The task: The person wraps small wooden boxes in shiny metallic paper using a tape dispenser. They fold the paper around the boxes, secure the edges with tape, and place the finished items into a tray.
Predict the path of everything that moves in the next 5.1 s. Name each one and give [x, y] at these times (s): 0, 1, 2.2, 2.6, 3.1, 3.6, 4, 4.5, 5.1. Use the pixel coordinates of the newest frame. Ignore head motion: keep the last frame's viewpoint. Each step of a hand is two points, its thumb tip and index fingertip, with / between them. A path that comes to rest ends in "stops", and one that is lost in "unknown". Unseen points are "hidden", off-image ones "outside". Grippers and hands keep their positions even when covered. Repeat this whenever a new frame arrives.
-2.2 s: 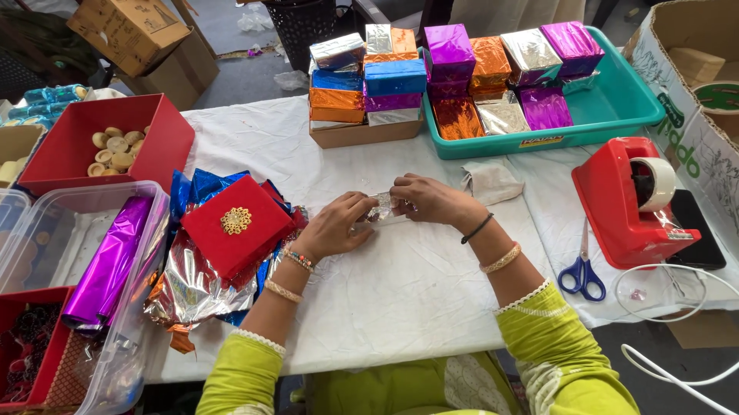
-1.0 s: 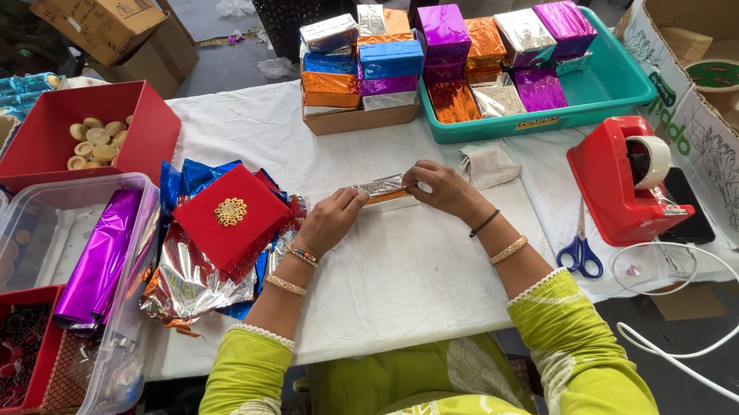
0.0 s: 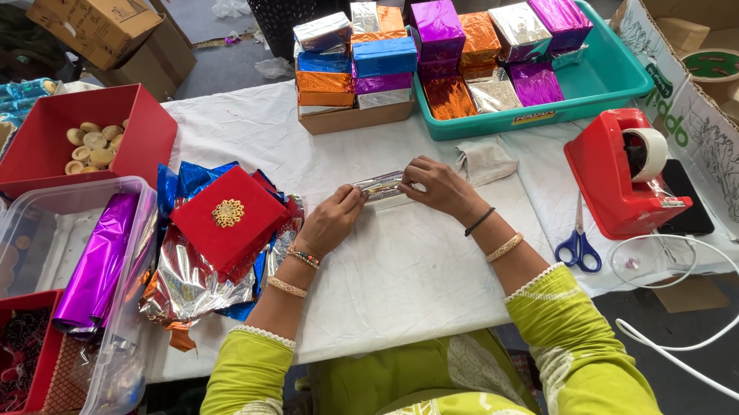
left hand: [357, 204]/[363, 193] [355, 205]/[362, 190] [342, 208]/[341, 203] [324, 210]/[325, 204] [361, 211]/[368, 199] [360, 218]/[360, 210] [366, 213]/[362, 210] [370, 211]/[368, 206] [373, 203]/[372, 192]
right hand: [402, 187]/[409, 182] [407, 189]/[403, 188] [398, 200]/[404, 192] [394, 201]/[399, 192] [396, 202]/[397, 197] [396, 205]/[399, 198] [397, 203]/[401, 196] [399, 202]/[402, 195] [396, 197]/[399, 187]

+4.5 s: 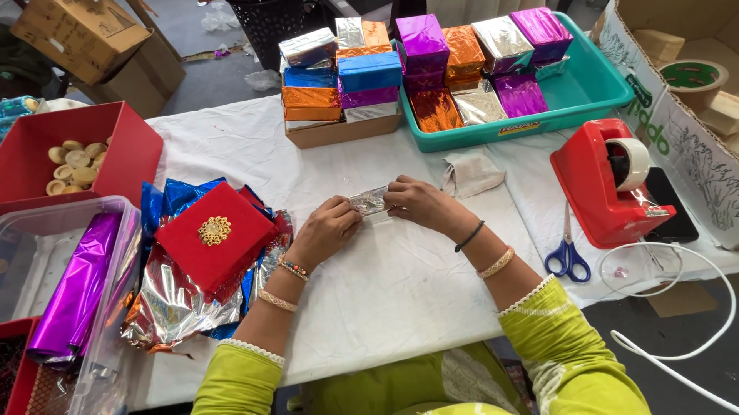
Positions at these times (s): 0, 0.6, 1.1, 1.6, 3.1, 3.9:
strip of clear tape: hidden hidden hidden hidden [646, 183] [644, 204]
right hand: [389, 214]/[391, 207] [385, 209]/[388, 199] [386, 212]/[386, 203] [400, 209]/[403, 202] [662, 187]/[660, 193] [661, 204]/[673, 201]

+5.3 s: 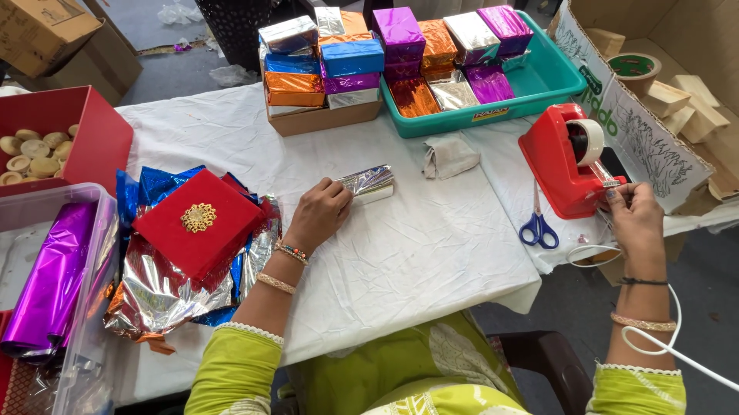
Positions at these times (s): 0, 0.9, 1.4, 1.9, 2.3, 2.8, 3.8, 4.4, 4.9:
small box in silver metallic paper: [365, 184] [365, 187] [352, 184] [353, 183] [358, 185] [362, 183] [374, 142] [382, 164] [381, 167]
strip of clear tape: [605, 178] [426, 172] [355, 178] [356, 179] hidden hidden hidden hidden hidden
left hand: [349, 200]/[345, 200] [349, 203]/[346, 201] [345, 203]/[344, 200] [347, 201]/[345, 198] [348, 204]/[353, 187] [349, 204]/[353, 187] [383, 164]/[350, 120] [378, 156]/[373, 140] [377, 149]/[375, 150]
right hand: [610, 190]/[614, 191] [425, 191]/[431, 184] [358, 183]/[364, 180] [361, 185]/[367, 176] [369, 184]/[370, 176] [371, 197]/[372, 180] [376, 164]/[386, 129] [385, 170]/[382, 139] [389, 153]/[394, 135]

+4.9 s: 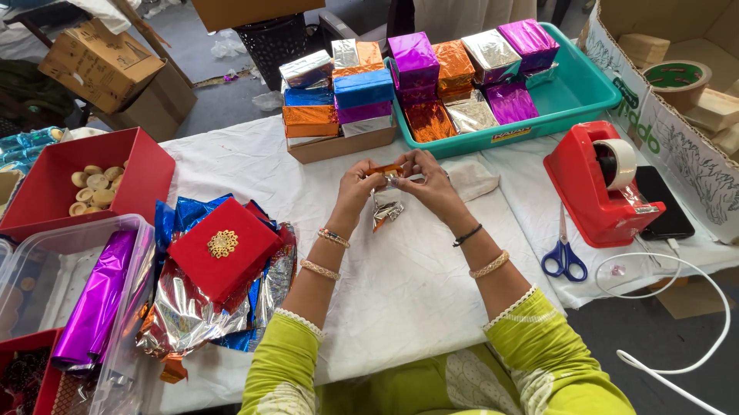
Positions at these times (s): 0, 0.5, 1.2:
left hand: [383, 177]/[382, 177] [384, 173]/[383, 172] [369, 168]/[371, 166]
right hand: [393, 182]/[398, 163] [391, 176]/[400, 159] [381, 188]/[383, 176]

